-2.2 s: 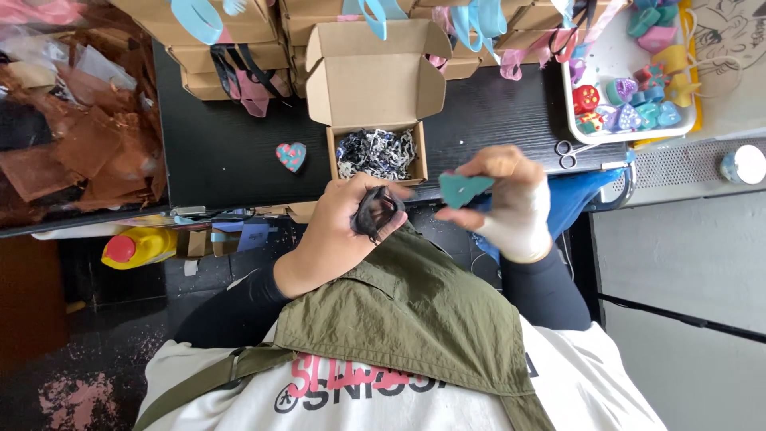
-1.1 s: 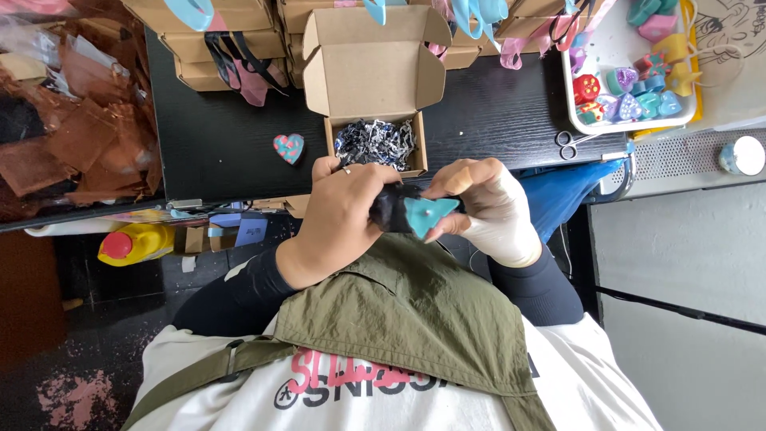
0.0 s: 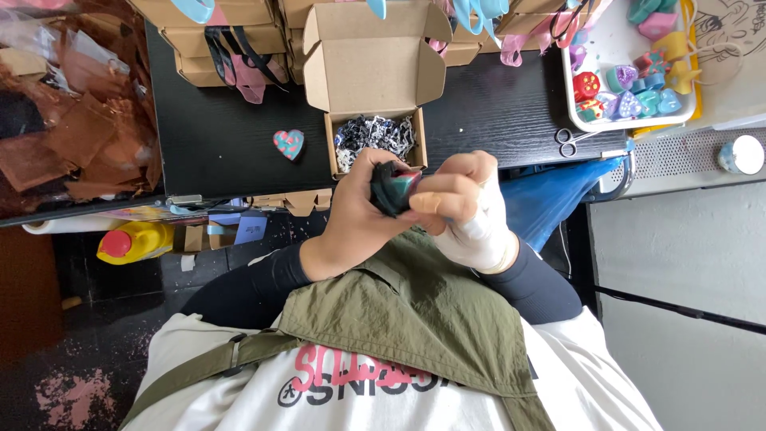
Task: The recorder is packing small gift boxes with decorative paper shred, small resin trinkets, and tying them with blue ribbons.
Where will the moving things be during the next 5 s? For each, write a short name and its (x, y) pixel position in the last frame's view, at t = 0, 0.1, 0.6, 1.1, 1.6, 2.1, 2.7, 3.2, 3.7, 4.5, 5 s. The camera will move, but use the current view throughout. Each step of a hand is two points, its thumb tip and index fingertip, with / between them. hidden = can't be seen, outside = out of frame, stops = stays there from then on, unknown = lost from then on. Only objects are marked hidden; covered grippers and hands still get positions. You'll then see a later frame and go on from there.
teal triangular resin trinket: (400, 188) (405, 194) (408, 219) (390, 206) (380, 202) (375, 209) (381, 174) (367, 160) (359, 158) (356, 151) (356, 151)
black organza pouch: (395, 189) (401, 192) (416, 210) (401, 196) (389, 192) (383, 204) (393, 163) (367, 149) (362, 149) stops
black organza pouch: hidden hidden hidden hidden hidden hidden hidden hidden hidden (267, 149) (288, 157)
left hand: (429, 217)/(402, 170) (431, 224)/(407, 169) (401, 189)/(423, 201) (390, 169)/(412, 166) (364, 149)/(393, 139) (341, 143)/(368, 147) (305, 161)/(318, 125) (332, 150)/(322, 131) (327, 146)/(326, 135) (346, 157)/(341, 158) (306, 167)/(261, 104)
right hand: (403, 209)/(417, 202) (423, 215)/(422, 213) (435, 202)/(447, 201) (410, 229)/(450, 159) (430, 205)/(441, 192) (459, 231)/(483, 239) (396, 168)/(415, 112) (373, 147)/(367, 99) (366, 152)/(378, 104) (367, 189)/(367, 141) (355, 198)/(351, 139)

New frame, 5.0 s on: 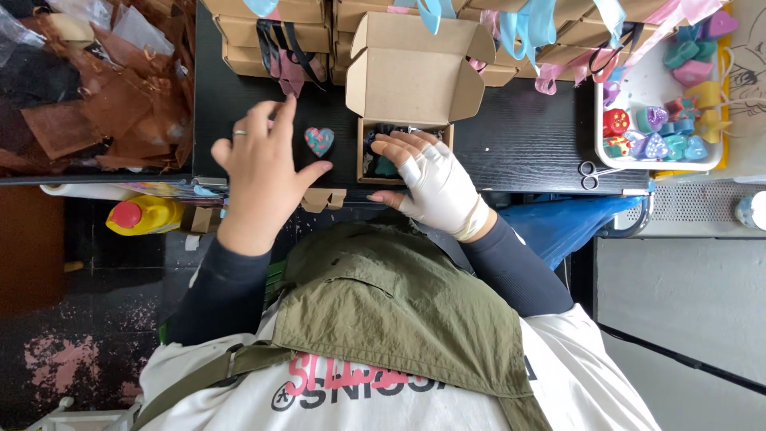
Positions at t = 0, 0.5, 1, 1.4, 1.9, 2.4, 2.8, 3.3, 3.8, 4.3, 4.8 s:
teal and pink heart trinket: (318, 140) (344, 157) (411, 213) (432, 202) (438, 206) (426, 186) (437, 169) (450, 170) (468, 182) (443, 216) (414, 212)
black organza pouch: (313, 155) (337, 167) (365, 181) (343, 179) (369, 194) (384, 195) (395, 193) (399, 219) (401, 213) stops
left hand: (327, 166)/(292, 100) (361, 185)/(336, 139) (411, 236)/(421, 185) (378, 187)/(360, 123) (376, 183)/(380, 161) (399, 191)/(391, 164) (408, 196)/(400, 158) (391, 229)/(407, 191) (406, 242)/(397, 204) (409, 240)/(406, 200) (417, 239)/(408, 201)
right hand: (373, 202)/(379, 145) (433, 182)/(435, 178) (421, 232)/(422, 158) (427, 217)/(458, 192) (437, 231)/(475, 167) (428, 211)/(456, 147) (440, 187)/(469, 126) (455, 189)/(490, 126) (478, 207)/(511, 142) (431, 237)/(507, 177) (418, 234)/(417, 177)

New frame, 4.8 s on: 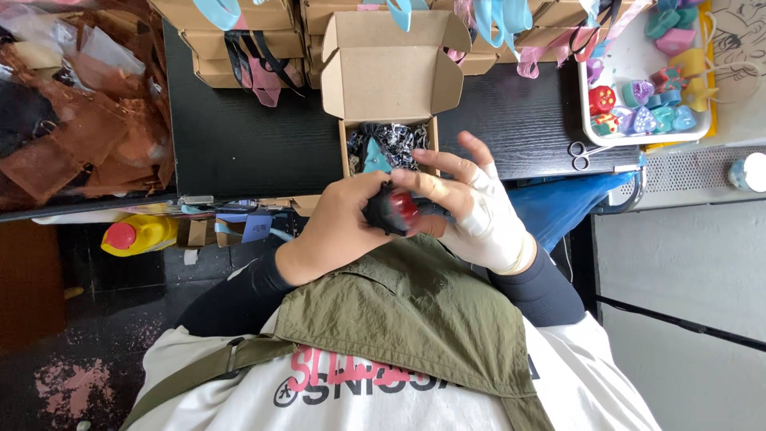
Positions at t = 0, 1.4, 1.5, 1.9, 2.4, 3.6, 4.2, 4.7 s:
teal and pink heart trinket: (401, 210) (394, 224) (387, 226) (378, 215) (367, 201) (413, 147) (414, 150) (415, 153)
black organza pouch: (390, 210) (396, 219) (392, 220) (396, 195) (378, 199) (422, 139) (412, 139) (419, 148)
left hand: (407, 236)/(394, 198) (392, 197)/(411, 205) (391, 184)/(407, 200) (390, 174)/(392, 149) (356, 149)/(377, 129) (365, 157)/(357, 145) (386, 165)/(381, 141) (408, 171)/(416, 136)
right hand: (409, 231)/(399, 173) (419, 231)/(425, 213) (419, 231)/(428, 211) (405, 202)/(433, 145) (416, 212)/(439, 164) (419, 140)/(431, 100) (404, 150)/(432, 99) (409, 211)/(409, 198)

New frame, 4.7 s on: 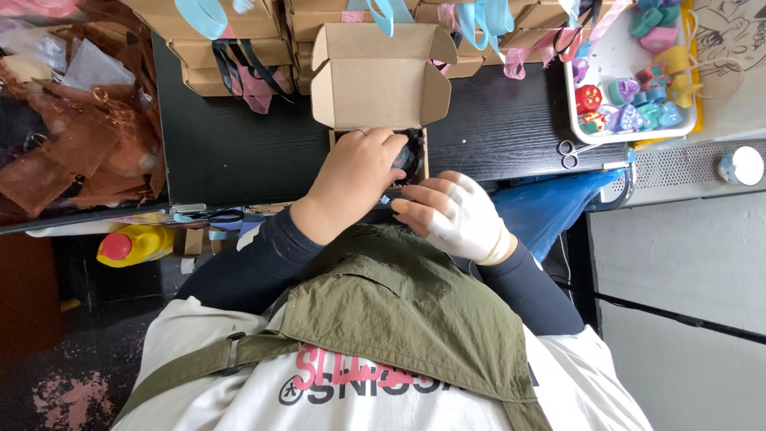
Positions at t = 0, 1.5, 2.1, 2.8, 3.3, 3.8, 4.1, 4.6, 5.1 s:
small cardboard gift box: (379, 131) (380, 143) (382, 156) (409, 183) (395, 208) (379, 165) (367, 139) (355, 125) (355, 125)
left hand: (399, 176)/(404, 141) (367, 180)/(294, 89) (360, 174)/(326, 105) (390, 217)/(366, 148) (368, 210)/(363, 167) (357, 193)/(376, 186) (347, 209)/(344, 188) (203, 219)/(183, 224) (180, 218)/(174, 223)
right hand: (400, 215)/(398, 203) (439, 119)/(467, 65) (418, 229)/(490, 119) (438, 189)/(488, 116) (430, 244)/(453, 168) (411, 190)/(400, 166) (380, 193)/(385, 131) (382, 165)/(378, 125) (379, 166)/(374, 129)

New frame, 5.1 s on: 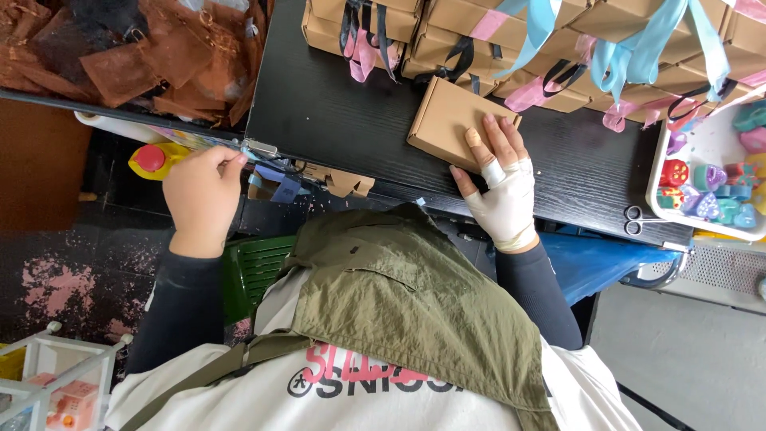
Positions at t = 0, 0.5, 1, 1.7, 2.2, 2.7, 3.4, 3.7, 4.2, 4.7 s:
light blue ribbon: hidden hidden hidden hidden hidden hidden (256, 166) (251, 158) (257, 170) (233, 194)
left hand: (243, 154)/(235, 157) (247, 155)/(240, 156) (237, 142)/(227, 149) (235, 131)/(234, 130) (234, 143)/(236, 143) (244, 145)/(238, 147) (234, 148)/(233, 142) (233, 146)/(226, 149) (236, 137)/(224, 126) (218, 235)/(205, 211)

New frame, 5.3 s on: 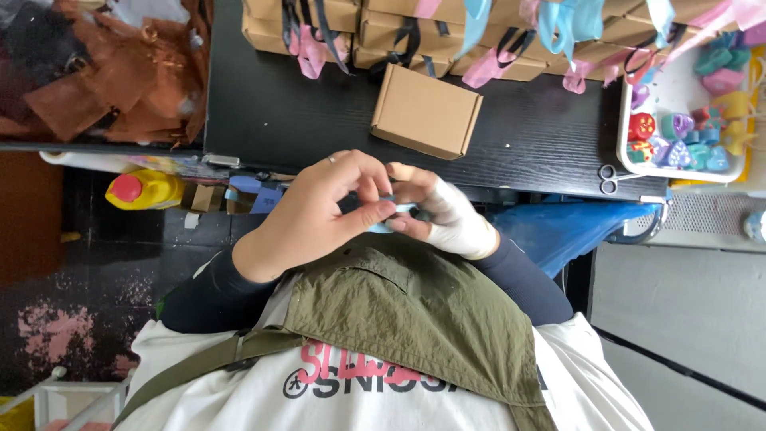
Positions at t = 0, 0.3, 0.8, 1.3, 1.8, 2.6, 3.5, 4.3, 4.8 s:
small cardboard gift box: (426, 111) (426, 111) (426, 111) (426, 111) (426, 111) (413, 123) (402, 156) (438, 148) (438, 148)
light blue ribbon: (389, 218) (431, 194) (459, 177) (446, 159) (430, 168) (379, 164) (452, 157) (459, 170) (482, 225)
left hand: (392, 216)/(379, 196) (394, 197)/(394, 172) (340, 166)/(332, 159) (327, 145)/(300, 159) (306, 158)/(322, 151) (376, 162)/(393, 165) (395, 157)/(381, 114) (354, 127)/(362, 87) (498, 248)/(548, 183)
right hand: (392, 227)/(383, 174) (487, 198)/(478, 164) (576, 208)/(613, 152) (581, 176)/(619, 139) (563, 177)/(604, 122) (410, 182)/(475, 117) (483, 159)/(495, 107) (532, 172)/(538, 139) (434, 196)/(446, 146)

